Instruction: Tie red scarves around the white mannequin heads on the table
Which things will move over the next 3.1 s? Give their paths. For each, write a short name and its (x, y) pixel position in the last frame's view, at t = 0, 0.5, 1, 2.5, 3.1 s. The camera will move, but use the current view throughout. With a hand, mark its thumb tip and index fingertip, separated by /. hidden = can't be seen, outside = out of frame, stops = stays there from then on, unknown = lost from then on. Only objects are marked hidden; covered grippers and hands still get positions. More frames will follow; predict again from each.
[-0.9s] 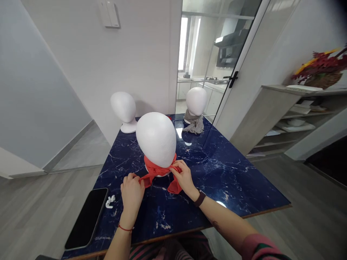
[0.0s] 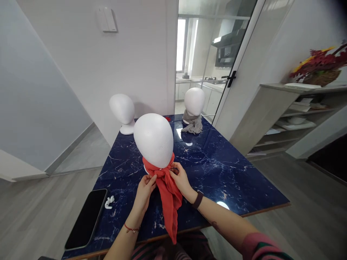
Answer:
coral red scarf: (166, 185) (166, 185) (167, 185) (164, 185) (159, 192)
left hand: (157, 175)/(154, 178) (159, 174)/(157, 175) (153, 177)/(148, 174) (143, 165)/(141, 155) (143, 163)/(143, 155)
right hand: (169, 171)/(170, 167) (170, 171)/(169, 170) (169, 172)/(171, 179) (170, 168)/(175, 158) (170, 207)/(164, 193)

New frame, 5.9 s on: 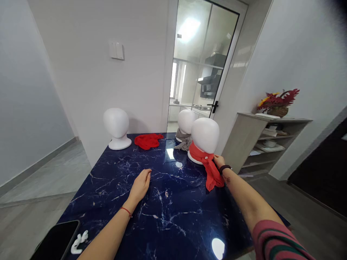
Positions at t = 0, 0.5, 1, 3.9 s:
white mannequin head: (117, 125) (117, 125) (117, 125) (152, 153)
bright red scarf: (147, 141) (147, 141) (147, 141) (179, 163)
left hand: (150, 174)/(153, 171) (150, 180)/(154, 177) (148, 182)/(152, 180) (154, 182)/(144, 174)
right hand: (214, 151)/(214, 154) (161, 177)/(158, 173) (154, 186)/(150, 187) (181, 169)/(180, 167)

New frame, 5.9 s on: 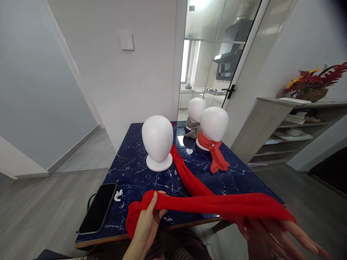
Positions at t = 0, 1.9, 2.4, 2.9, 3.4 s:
bright red scarf: (201, 202) (181, 149) (169, 175) (168, 174) (162, 175)
left hand: (160, 192)/(164, 193) (135, 138)/(138, 134) (156, 165)/(161, 163) (160, 167)/(161, 164) unknown
right hand: (249, 200)/(248, 221) (181, 124)/(179, 122) (168, 166)/(164, 166) (173, 188)/(167, 169) (152, 178)/(146, 179)

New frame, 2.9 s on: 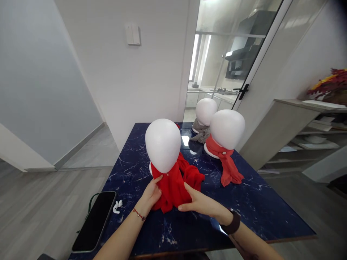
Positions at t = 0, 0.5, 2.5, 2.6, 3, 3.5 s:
bright red scarf: (173, 186) (166, 189) (208, 188) (194, 168) (177, 154) (180, 168)
right hand: (180, 209)/(173, 182) (155, 191)/(149, 192) unknown

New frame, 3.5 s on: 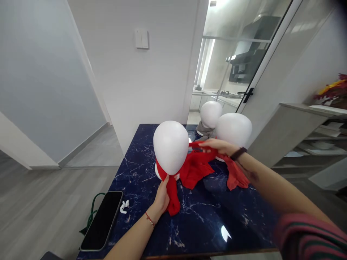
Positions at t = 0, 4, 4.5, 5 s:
bright red scarf: (187, 170) (166, 190) (167, 198) (173, 200)
right hand: (200, 146)/(204, 152) (146, 211)/(136, 220) (166, 241)/(161, 231) (169, 226)/(161, 241)

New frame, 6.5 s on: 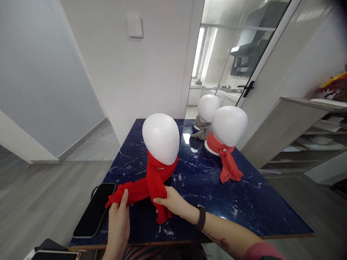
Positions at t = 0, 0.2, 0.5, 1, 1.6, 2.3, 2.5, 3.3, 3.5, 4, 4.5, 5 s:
bright red scarf: (155, 183) (157, 180) (158, 175) (158, 180) (156, 181) (158, 180) (159, 181) (158, 179) (159, 178) (157, 172) (160, 182) (160, 181)
left hand: (127, 189)/(129, 185) (137, 188)/(137, 183) (161, 188)/(158, 188) (157, 181)/(157, 179) (149, 181)/(149, 176) (151, 181)/(153, 187) (151, 182)/(154, 188) (148, 187)/(152, 172) (146, 186)/(148, 173) (134, 173)/(132, 175) (156, 185)/(156, 181) (157, 194)/(162, 187)
right hand: (153, 199)/(154, 195) (164, 193)/(160, 186) (161, 198)/(156, 196) (179, 167)/(179, 157) (172, 172)/(173, 161) (168, 178)/(169, 177) (162, 179)/(162, 179) (164, 183)/(163, 179) (164, 185)/(164, 186) (176, 172)/(179, 174) (170, 185)/(172, 187) (172, 203)/(167, 205)

